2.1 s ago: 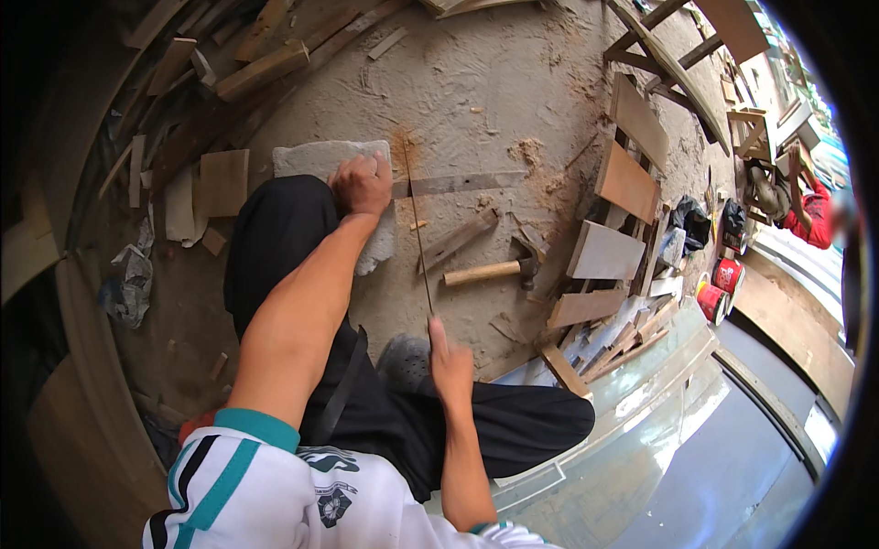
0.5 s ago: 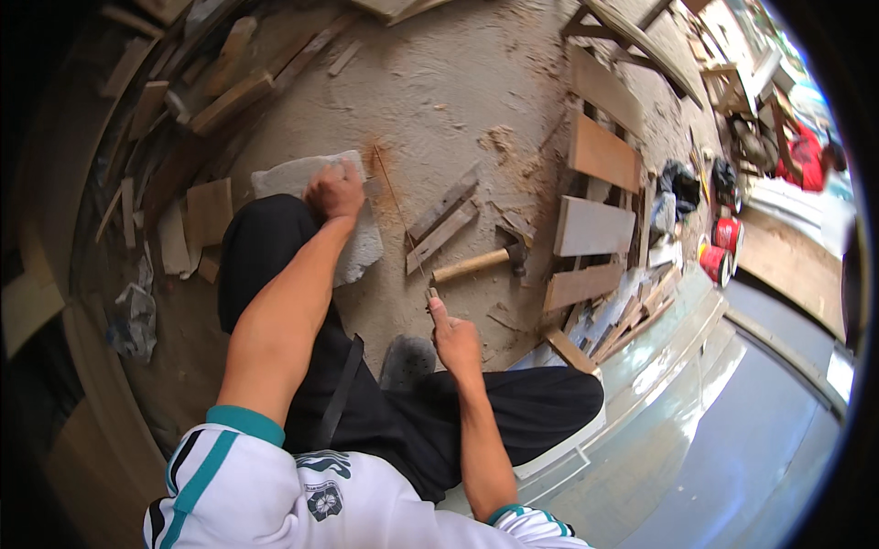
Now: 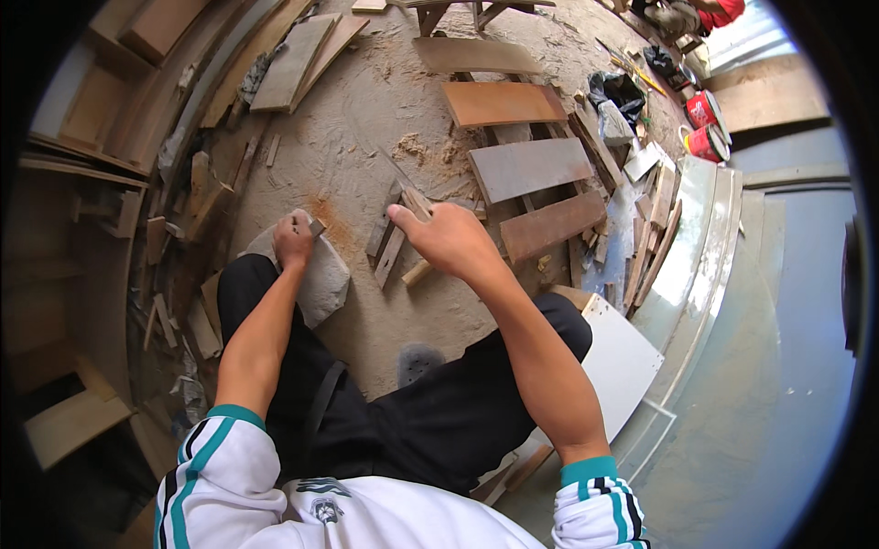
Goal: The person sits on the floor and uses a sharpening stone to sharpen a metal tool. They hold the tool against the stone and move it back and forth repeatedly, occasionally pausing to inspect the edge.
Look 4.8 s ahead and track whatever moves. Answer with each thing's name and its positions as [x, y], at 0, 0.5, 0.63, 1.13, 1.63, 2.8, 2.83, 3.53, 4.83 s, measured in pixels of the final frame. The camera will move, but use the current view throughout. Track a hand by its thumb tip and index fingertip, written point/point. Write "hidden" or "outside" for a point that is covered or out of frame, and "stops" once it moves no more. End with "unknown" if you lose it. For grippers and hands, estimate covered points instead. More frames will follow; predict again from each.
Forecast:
hand saw with wooden handle: [408, 189] [388, 157] [371, 148] [335, 163] [388, 225] [344, 281] stops
dark wooden strip: [315, 228] [280, 231] [271, 211] [268, 197] [310, 209] [351, 236] [351, 237] [327, 260] [360, 167]
left hand: [305, 216]/[300, 220] [283, 173]/[278, 164] [251, 142]/[256, 139] [233, 144]/[242, 141] [244, 195]/[254, 187] [316, 168]/[328, 169] [313, 169]/[324, 171] [290, 181]/[329, 189] [290, 225]/[307, 211]
right hand: [394, 214]/[428, 235] [355, 182]/[385, 194] [352, 175]/[377, 183] [336, 222]/[340, 205] [396, 298]/[395, 277] [358, 266]/[373, 241] [353, 269]/[369, 244] [332, 265]/[323, 241] [414, 108]/[442, 90]

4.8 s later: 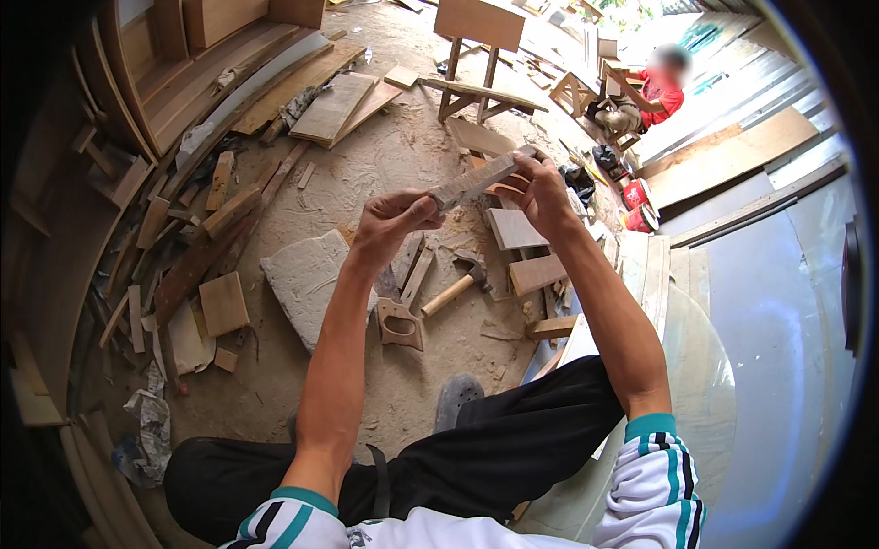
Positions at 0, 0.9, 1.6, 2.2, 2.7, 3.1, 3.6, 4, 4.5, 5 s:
dark wooden strip: [474, 181] [452, 172] [426, 175] [432, 177] [429, 162] [432, 153] [393, 178] [367, 230] [379, 256] [405, 257]
left hand: [425, 202]/[434, 198] [380, 172]/[393, 177] [352, 174]/[357, 175] [357, 177]/[365, 181] [353, 173]/[355, 174] [357, 173]/[361, 174] [335, 172]/[335, 165] [338, 179]/[360, 164] [379, 221]/[380, 217] [421, 283]/[396, 254]
right hand: [513, 155]/[516, 152] [509, 147]/[508, 162] [486, 161]/[488, 183] [496, 159]/[487, 166] [488, 155]/[499, 141] [502, 141]/[508, 139] [450, 211]/[457, 191] [406, 309]/[407, 286] [435, 249]/[436, 221] [439, 276]/[437, 234]

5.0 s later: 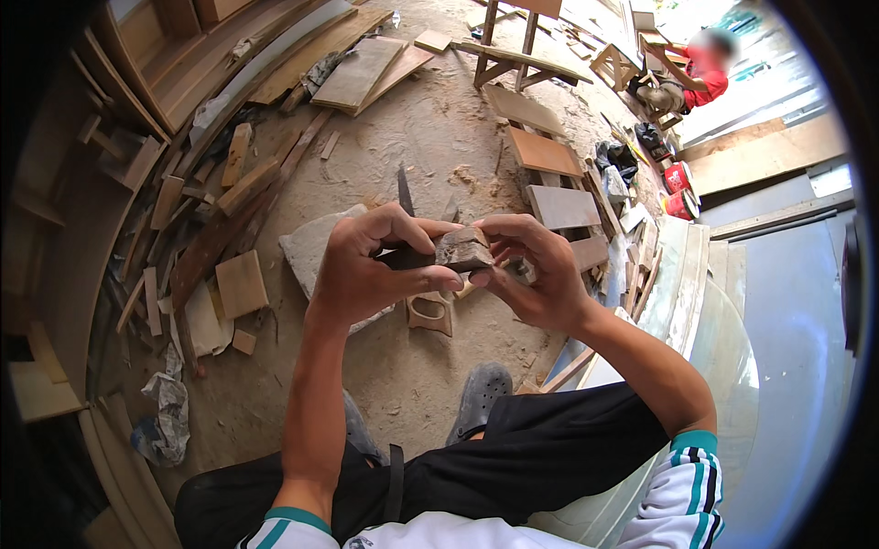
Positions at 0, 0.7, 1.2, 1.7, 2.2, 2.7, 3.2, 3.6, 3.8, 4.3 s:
dark wooden strip: [437, 253] [426, 288] [441, 291] [449, 290] [450, 288] [466, 255] [479, 250] [464, 270] [479, 262] [459, 304]
left hand: [455, 284]/[426, 248] [432, 206]/[462, 222] [447, 208]/[460, 226] [454, 211]/[465, 226] [452, 204]/[470, 221] [458, 229]/[469, 217] [477, 236]/[477, 221] [471, 235]/[482, 221] [484, 243]/[499, 221] [507, 270]/[486, 212]
right hand: [476, 276]/[476, 227] [486, 248]/[489, 228] [490, 246]/[496, 221] [495, 242]/[501, 217] [500, 239]/[501, 216] [522, 222]/[497, 202] [522, 232]/[494, 203] [529, 229]/[497, 204] [534, 226]/[500, 205] [540, 213]/[505, 203]

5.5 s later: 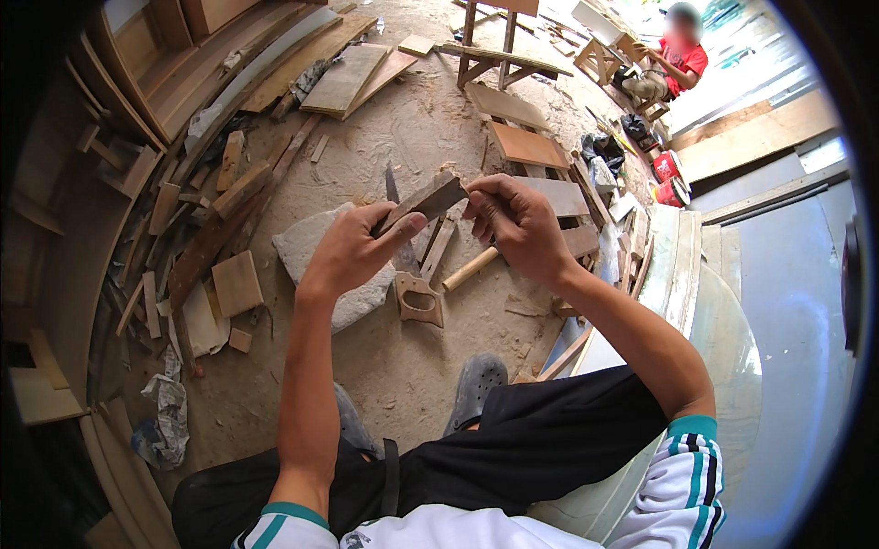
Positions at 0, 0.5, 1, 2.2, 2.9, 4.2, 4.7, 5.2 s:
hand saw with wooden handle: [407, 258] [407, 258] [402, 251] [414, 233] [418, 219] [403, 269] [400, 275] [391, 273]
dark wooden strip: [418, 209] [407, 222] [343, 253] [358, 240] [347, 247] stops
left hand: [424, 225]/[396, 241] [403, 229]/[377, 260] [353, 260]/[338, 249] [362, 236]/[358, 231] [365, 233]/[356, 239] [363, 247]/[353, 246] [367, 246]/[355, 243] [361, 247]/[342, 242]
right hand: [472, 201]/[465, 195] [431, 203]/[431, 211] [403, 312]/[414, 297] [409, 265]/[416, 275] [418, 235]/[424, 245] [438, 312]/[446, 315] [432, 311]/[434, 326] [424, 301]/[434, 332]

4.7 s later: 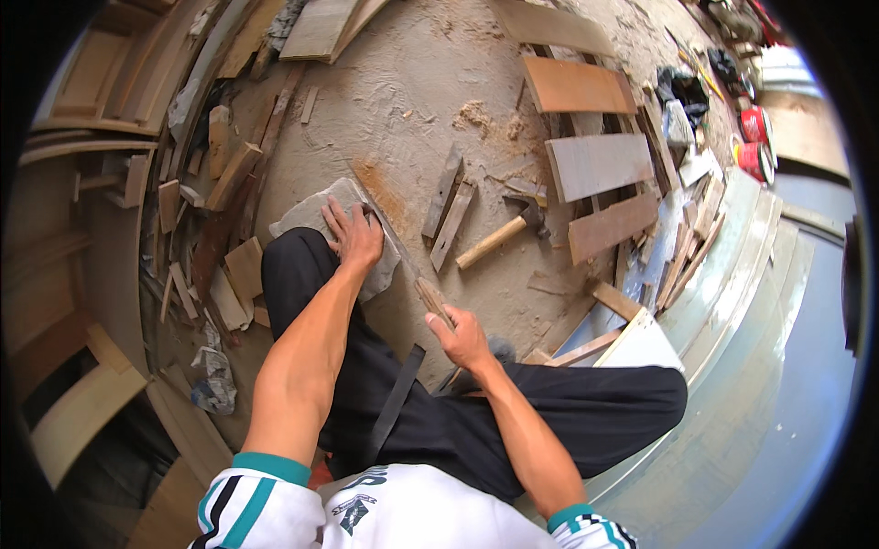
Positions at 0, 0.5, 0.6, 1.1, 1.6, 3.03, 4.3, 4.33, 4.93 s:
hand saw with wooden handle: [405, 258] [400, 248] [395, 245] [397, 245] [389, 232] [385, 219] [376, 222] [377, 222] [394, 237]
dark wooden strip: [365, 214] [361, 215] [359, 215] [371, 226] [368, 221] [371, 217] [354, 212] [355, 212] [377, 227]
left hand: [374, 216]/[363, 210] [368, 217]/[349, 210] [370, 218]/[350, 212] [378, 221]/[355, 220] [373, 218]/[350, 217] [377, 217]/[354, 216] [346, 199]/[316, 195] stops
right hand: [429, 316]/[437, 321] [426, 295]/[439, 320] [424, 293]/[439, 319] [421, 284]/[437, 312] [420, 274]/[438, 304] [419, 269]/[440, 300] [408, 274]/[428, 302] [408, 274]/[429, 302] [426, 287]/[447, 318]

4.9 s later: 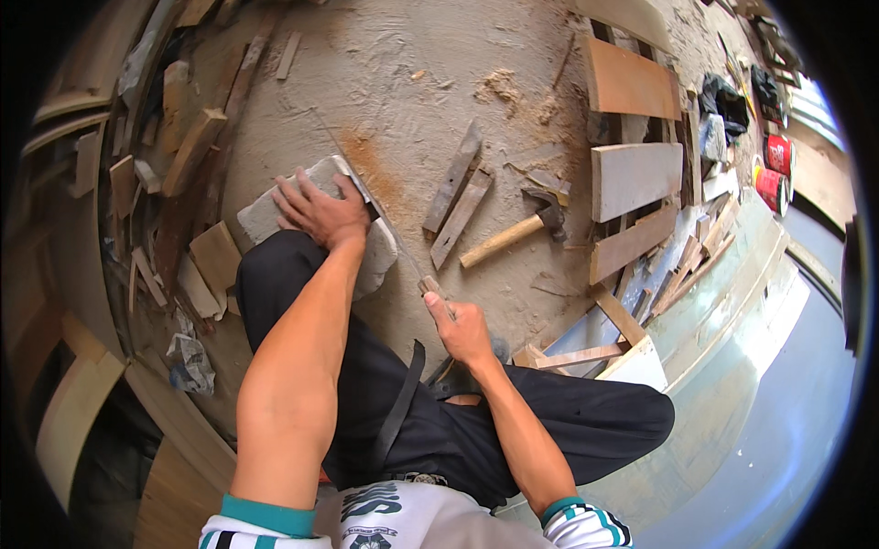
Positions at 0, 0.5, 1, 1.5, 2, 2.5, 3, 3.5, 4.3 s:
hand saw with wooden handle: [389, 229] [391, 207] [401, 238] [392, 238] [378, 218] [390, 237] [396, 246] [378, 215] [390, 234]
left hand: [336, 176]/[296, 167] [344, 177]/[305, 166] [340, 180]/[302, 166] [334, 182]/[300, 167] [325, 175]/[303, 169] [343, 179]/[340, 199] [345, 193]/[344, 209] stops
right hand: [427, 296]/[446, 325] [428, 272]/[446, 308] [427, 289]/[446, 317] [424, 299]/[442, 328] [413, 282]/[436, 315] [421, 301]/[436, 327] [429, 304]/[445, 331] [414, 280]/[428, 308] [421, 290]/[431, 312]

